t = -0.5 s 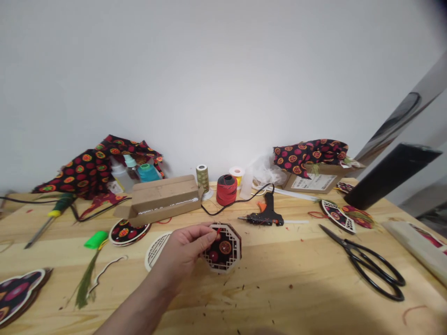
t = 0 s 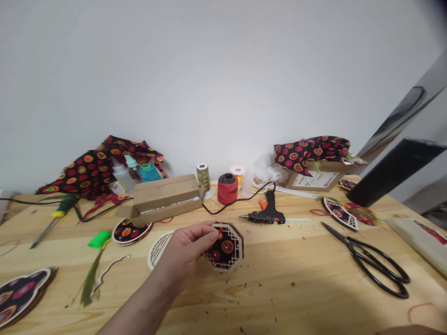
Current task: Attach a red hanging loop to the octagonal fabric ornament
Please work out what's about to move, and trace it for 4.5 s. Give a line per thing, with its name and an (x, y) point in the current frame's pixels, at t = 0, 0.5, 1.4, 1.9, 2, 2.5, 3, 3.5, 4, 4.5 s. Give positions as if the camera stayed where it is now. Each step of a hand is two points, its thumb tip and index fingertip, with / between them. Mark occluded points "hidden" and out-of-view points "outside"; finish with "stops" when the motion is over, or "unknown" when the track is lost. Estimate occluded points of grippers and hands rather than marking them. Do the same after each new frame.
octagonal fabric ornament with wooden frame: (225, 247) (222, 246) (225, 300) (220, 305) (217, 304) (222, 257) (227, 248) (226, 253) (223, 246) (223, 244)
red hanging loop cord: (220, 235) (217, 233) (219, 273) (221, 278) (221, 273) (208, 227) (230, 251) (229, 247) (223, 238) (223, 237)
left hand: (221, 234)/(221, 236) (220, 232)/(221, 239) (221, 273)/(223, 277) (223, 279)/(223, 280) (223, 274)/(225, 277) (212, 229)/(224, 225) (226, 250)/(236, 255) (227, 247)/(239, 249) (220, 238)/(227, 237) (220, 238)/(227, 236)

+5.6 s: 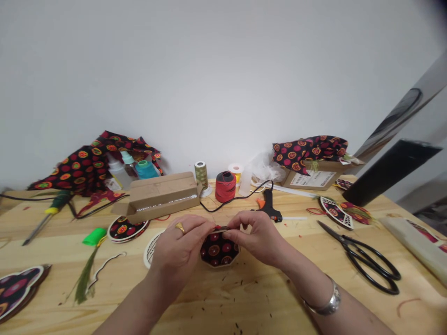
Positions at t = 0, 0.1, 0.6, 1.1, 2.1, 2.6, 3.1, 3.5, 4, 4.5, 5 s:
left hand: (205, 232)/(217, 227) (205, 230)/(216, 227) (208, 232)/(218, 227) (207, 231)/(218, 228) (211, 231)/(219, 231) (214, 230)/(218, 234) (214, 229)/(216, 234) (211, 229)/(216, 230) (213, 230)/(216, 231) stops

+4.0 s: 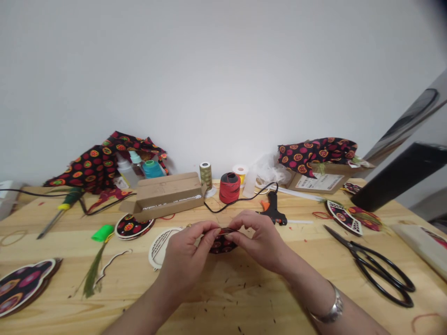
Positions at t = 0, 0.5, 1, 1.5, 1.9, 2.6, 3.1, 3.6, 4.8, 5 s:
black hot glue gun: (273, 212) (273, 212) (273, 212) (273, 212) (273, 212) (273, 212) (273, 212) (273, 212) (302, 182) (295, 182)
red hanging loop cord: (221, 230) (222, 230) (223, 229) (220, 229) (219, 230) (219, 228) (219, 229) (217, 230) (211, 226) (211, 226)
right hand: (228, 234)/(229, 235) (229, 233)/(230, 235) (230, 233)/(231, 234) (231, 232)/(232, 231) (231, 231)/(231, 232) (232, 229)/(229, 229) (231, 230)/(227, 229) (268, 195)/(260, 194) (284, 196)/(280, 191) (280, 193)/(276, 191)

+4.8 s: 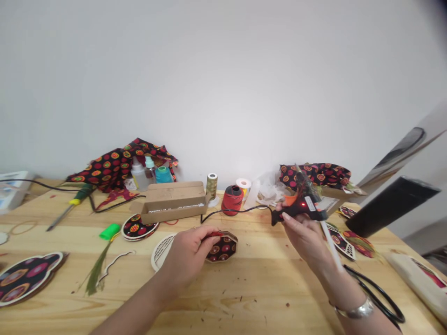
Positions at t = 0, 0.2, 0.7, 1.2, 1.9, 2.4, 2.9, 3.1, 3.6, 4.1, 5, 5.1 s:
black hot glue gun: (302, 203) (296, 202) (268, 230) (268, 239) (267, 241) (266, 242) (264, 242) (266, 240) (270, 238) (266, 241) stops
left hand: (216, 236)/(223, 236) (216, 237)/(223, 237) (217, 235)/(226, 236) (217, 237)/(226, 236) (219, 239)/(227, 241) (221, 241)/(228, 242) (221, 241)/(230, 239) (222, 242)/(231, 239) (220, 241)/(229, 239) stops
right hand: (285, 214)/(282, 208) (282, 210)/(277, 208) (255, 237)/(254, 235) (259, 251)/(256, 246) (259, 253)/(262, 250) (258, 252)/(263, 251) (257, 253)/(261, 252) (259, 251)/(263, 251) (264, 250)/(267, 250) (259, 251)/(262, 251) stops

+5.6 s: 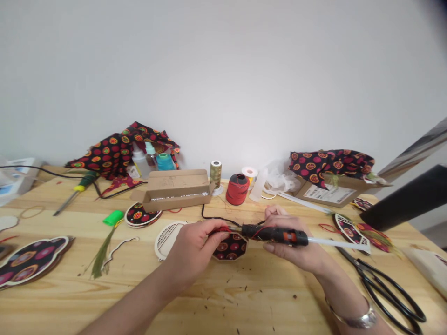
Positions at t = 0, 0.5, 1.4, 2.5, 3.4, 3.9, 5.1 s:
left hand: (225, 232)/(233, 233) (226, 233)/(236, 233) (224, 232)/(232, 223) (224, 230)/(230, 228) (225, 232)/(228, 228) (224, 231)/(233, 227) (226, 233)/(236, 230)
right hand: (265, 245)/(270, 244) (264, 247)/(266, 245) (265, 246)/(263, 241) (272, 240)/(275, 241) (266, 245)/(267, 241) stops

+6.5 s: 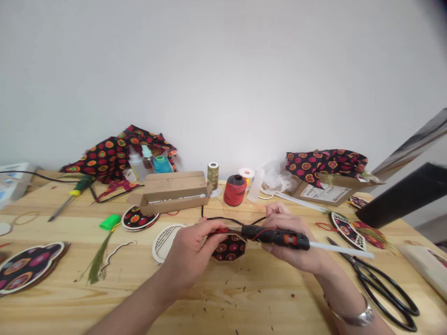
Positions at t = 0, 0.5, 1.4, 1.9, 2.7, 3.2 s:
right hand: (263, 243)/(262, 243) (262, 245)/(264, 245) (264, 242)/(267, 245) (263, 245)/(265, 245) (269, 236)/(271, 237) (271, 237)/(267, 235)

